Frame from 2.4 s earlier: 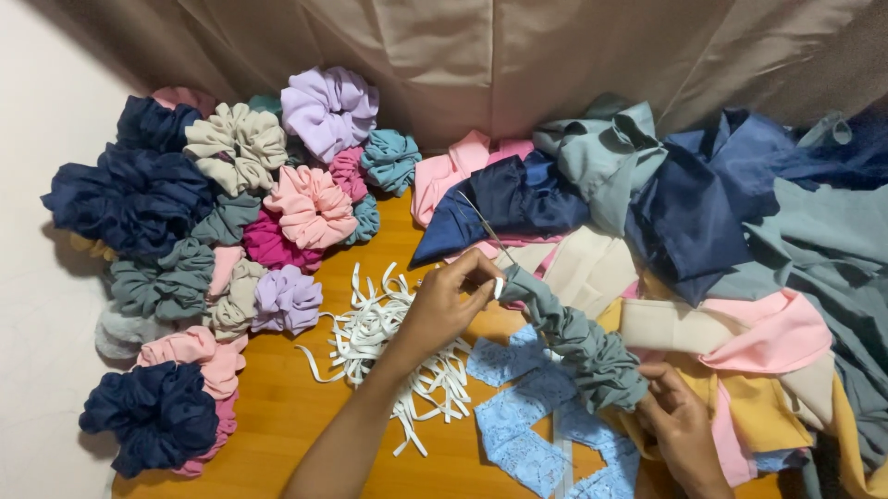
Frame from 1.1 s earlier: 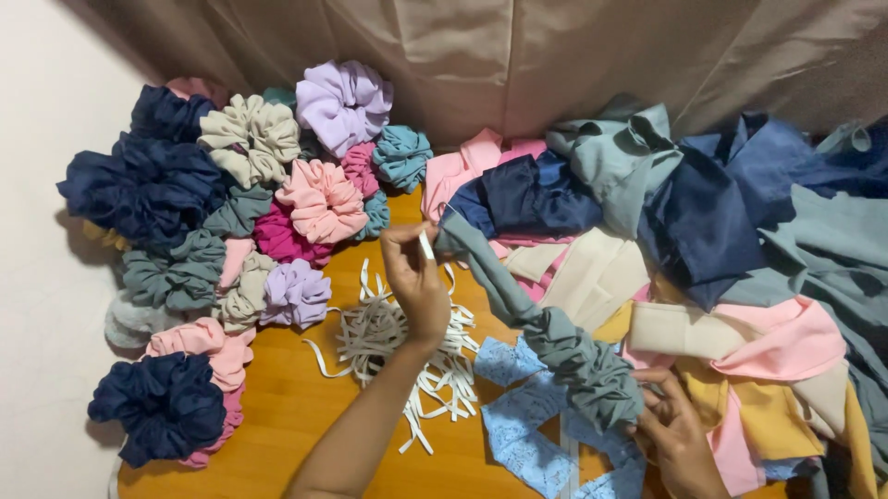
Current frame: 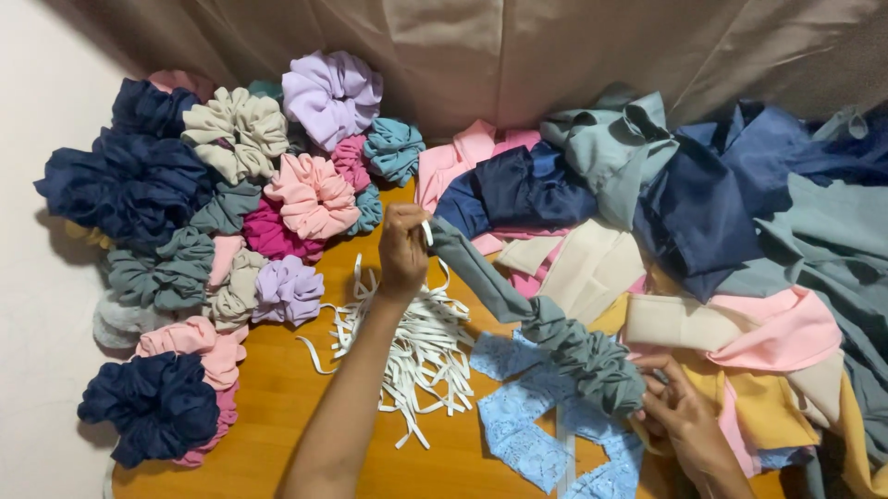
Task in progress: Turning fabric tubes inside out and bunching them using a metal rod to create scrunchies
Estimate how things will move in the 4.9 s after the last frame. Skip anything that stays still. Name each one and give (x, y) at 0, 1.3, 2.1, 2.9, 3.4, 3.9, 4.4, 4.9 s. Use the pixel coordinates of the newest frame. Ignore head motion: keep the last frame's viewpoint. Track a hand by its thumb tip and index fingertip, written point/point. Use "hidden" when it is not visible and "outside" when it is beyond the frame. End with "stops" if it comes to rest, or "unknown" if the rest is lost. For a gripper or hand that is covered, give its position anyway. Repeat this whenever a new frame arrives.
grey-green fabric tube: (555, 330) (565, 309) (559, 305) (545, 321) (518, 321) (545, 313) stops
white elastic strip: (427, 233) (509, 275) (477, 283) (432, 307) (461, 339) (466, 329) (485, 320) (513, 346)
left hand: (417, 220)/(422, 216) (499, 268)/(507, 261) (483, 275)/(487, 287) (431, 303)/(442, 316) (448, 329)/(472, 344) (455, 325)/(473, 334) (476, 310)/(516, 303) (518, 344)/(526, 344)
right hand: (635, 391)/(633, 371) (604, 324)/(609, 303) (622, 325)/(612, 300) (626, 339)/(612, 311) (573, 323)/(559, 296) (618, 321)/(611, 298) (606, 320)/(597, 284) (595, 315)/(584, 288)

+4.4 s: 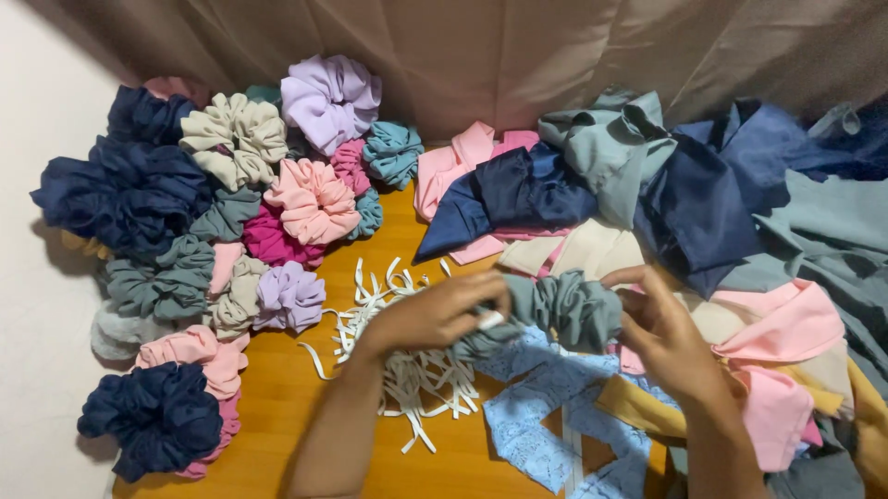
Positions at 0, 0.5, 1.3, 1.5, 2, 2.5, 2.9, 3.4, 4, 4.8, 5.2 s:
grey-green fabric tube: (548, 310) (551, 317) (554, 320) (556, 281) (543, 313) (555, 318) (536, 300) (545, 331) (560, 341) (567, 344) (561, 347)
thin metal rod: hidden hidden hidden hidden (748, 348) (736, 350) (773, 351) (749, 341) (729, 352) (719, 363) (728, 371)
white elastic strip: (490, 319) (519, 344) (513, 337) (419, 273) (486, 312) (524, 353) (431, 298) (499, 344) (523, 351) (545, 355) (547, 355)
left hand: (480, 310)/(520, 302) (523, 343)/(532, 342) (511, 333)/(524, 335) (406, 275)/(429, 272) (469, 307)/(493, 311) (511, 343)/(535, 356) (417, 297)/(439, 296) (495, 337)/(513, 345) (519, 346)/(540, 344) (532, 349)/(556, 348) (529, 349)/(556, 343)
right hand: (609, 317)/(599, 282) (598, 312)/(586, 286) (611, 311)/(602, 287) (692, 306)/(700, 269) (634, 312)/(627, 283) (618, 312)/(608, 290) (691, 315)/(692, 280) (641, 321)/(635, 294) (621, 319)/(623, 301) (606, 315)/(605, 302) (582, 304)/(580, 293)

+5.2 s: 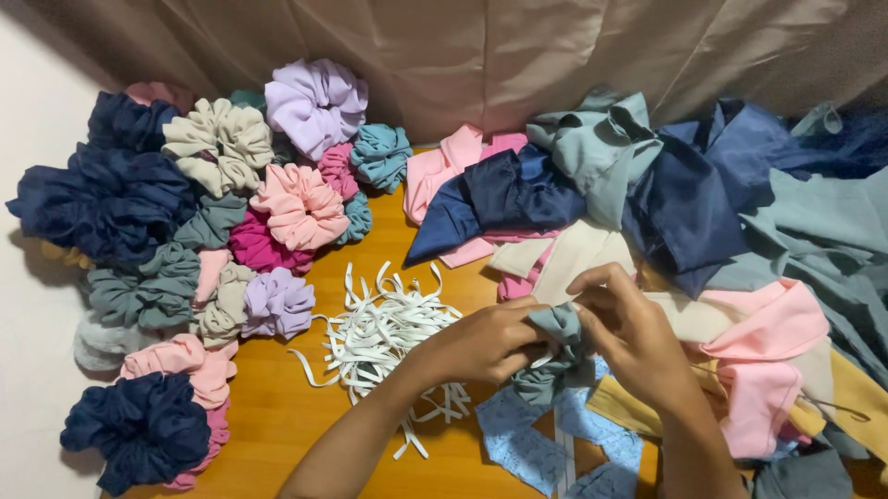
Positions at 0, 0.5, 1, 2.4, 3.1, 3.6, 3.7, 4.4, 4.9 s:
grey-green fabric tube: (555, 352) (520, 304) (525, 330) (515, 322) (511, 317) (504, 312) stops
white elastic strip: (541, 360) (481, 322) (513, 323) (503, 322) (514, 300) (521, 279) (522, 274) (515, 278) (516, 281)
left hand: (523, 354)/(551, 348) (488, 314)/(492, 310) (521, 319)/(535, 321) (516, 310)/(529, 313) (518, 296)/(527, 290) (514, 280)/(518, 287) (512, 280)/(513, 287) (514, 288)/(504, 296) (511, 286)/(506, 292)
right hand: (575, 308)/(573, 298) (555, 307)/(554, 295) (562, 283)/(555, 265) (532, 296)/(527, 279) (530, 299)/(533, 289) (526, 280)/(536, 258) (521, 278)/(532, 257) (519, 275)/(517, 269) (507, 289)/(509, 274)

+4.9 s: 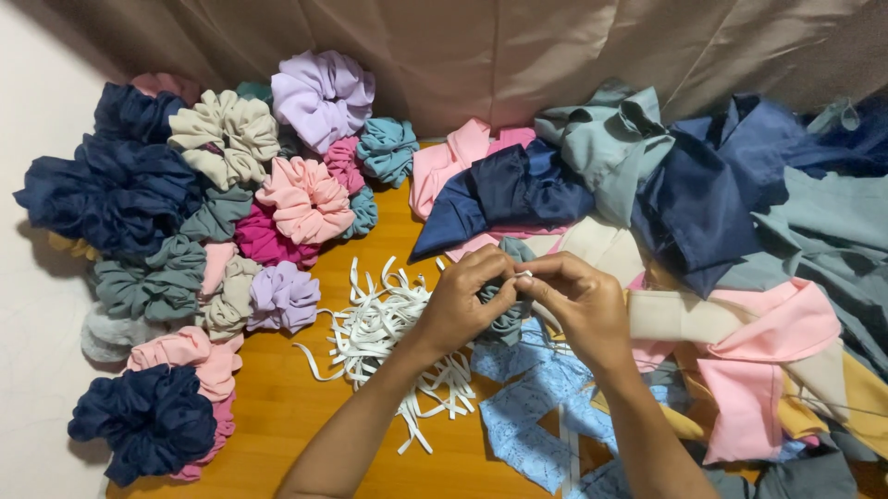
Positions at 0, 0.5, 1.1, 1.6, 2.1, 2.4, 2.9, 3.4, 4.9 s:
grey-green fabric tube: (505, 302) (522, 318) (541, 371) (529, 376) (501, 333) (501, 327) (502, 357) (483, 317) (516, 343)
white elastic strip: (523, 276) (536, 283) (611, 296) (603, 295) (521, 263) (522, 254) (581, 271) (498, 243) (532, 291)
left hand: (519, 280)/(513, 287) (535, 299)/(514, 274) (577, 341)/(578, 331) (566, 335)/(565, 331) (510, 286)/(503, 282) (514, 270)/(518, 264) (540, 307)/(545, 298) (490, 259)/(501, 233) (530, 283)/(541, 292)
right hand: (514, 283)/(516, 268) (543, 273)/(542, 267) (671, 242)/(673, 243) (657, 238)/(658, 242) (552, 271)/(552, 257) (554, 270)/(545, 262) (637, 236)/(635, 218) (533, 276)/(527, 265) (538, 300)/(533, 276)

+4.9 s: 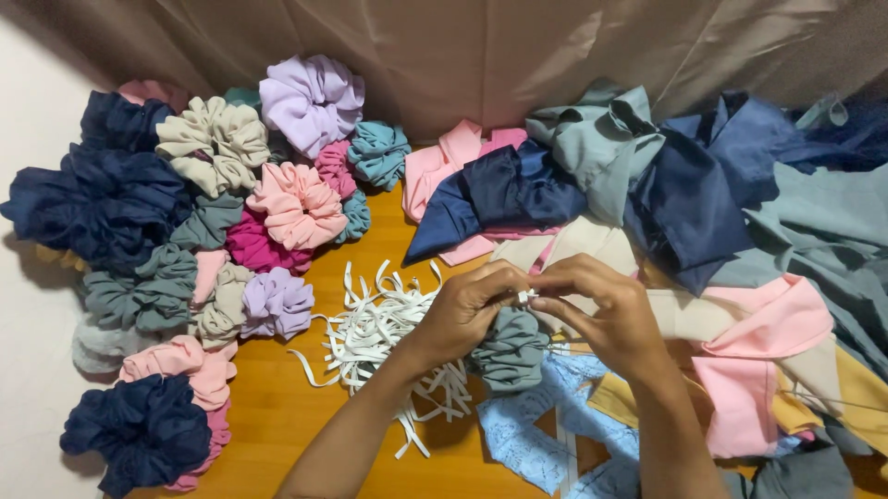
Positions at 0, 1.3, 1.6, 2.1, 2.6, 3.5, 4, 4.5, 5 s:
grey-green fabric tube: (509, 348) (505, 333) (506, 333) (514, 335) (520, 316) (539, 360) (523, 337) (532, 332) (521, 360)
white elastic strip: (524, 295) (511, 279) (512, 273) (525, 276) (530, 281) (539, 297) (528, 284) (542, 286) (543, 323)
left hand: (522, 288)/(534, 296) (513, 277)/(492, 281) (517, 278)/(503, 274) (529, 279)/(519, 272) (529, 284)/(535, 272) (530, 305)/(537, 301) (523, 279)/(518, 276) (542, 304)/(524, 293) (537, 322)/(521, 307)
right hand: (531, 304)/(526, 279) (529, 274)/(528, 275) (524, 279)/(520, 278) (522, 282)/(524, 284) (529, 276)/(529, 277) (551, 289)/(563, 281) (526, 293)/(527, 270) (562, 269)/(554, 267) (534, 333)/(532, 323)

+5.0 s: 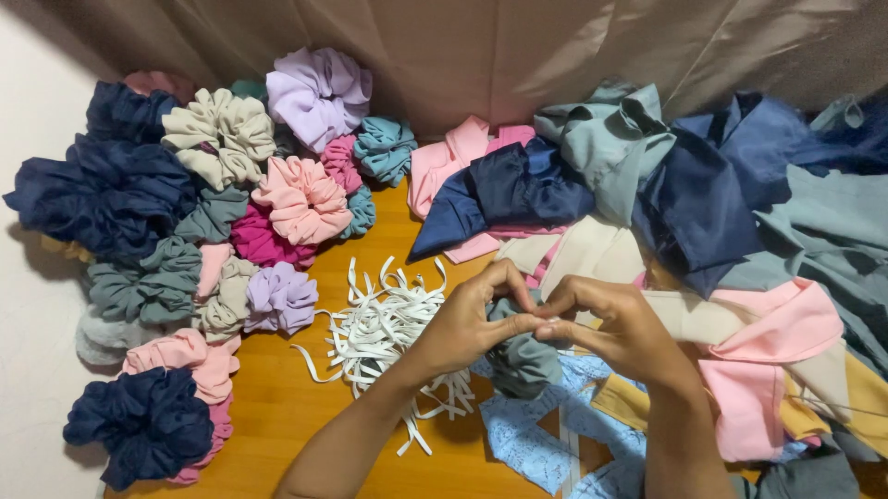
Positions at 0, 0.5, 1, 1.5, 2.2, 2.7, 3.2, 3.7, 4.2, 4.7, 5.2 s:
grey-green fabric tube: (524, 358) (498, 371) (496, 360) (511, 352) (481, 361) (499, 377) (500, 382) (496, 385) (500, 379) (495, 380) (510, 300)
white elastic strip: (547, 320) (533, 339) (543, 342) (535, 330) (548, 359) (544, 359) (538, 345) (579, 328) (538, 342) (557, 363) (519, 277)
left hand: (541, 320)/(525, 304) (532, 344)/(520, 337) (514, 344)/(510, 341) (525, 323)/(522, 322) (493, 354)/(500, 361) (507, 348)/(503, 350) (527, 355)/(512, 340) (516, 352)/(503, 355) (528, 343)/(508, 336) (518, 369)/(506, 361) (518, 335)/(502, 226)
right hand: (538, 330)/(536, 320) (537, 351)/(544, 344) (563, 351)/(571, 353) (532, 343)/(569, 349) (587, 374)/(598, 378) (573, 384)/(568, 365) (561, 326)/(566, 352) (627, 296)/(652, 320) (531, 348)/(549, 371) (592, 372)/(603, 385) (534, 329)/(533, 261)

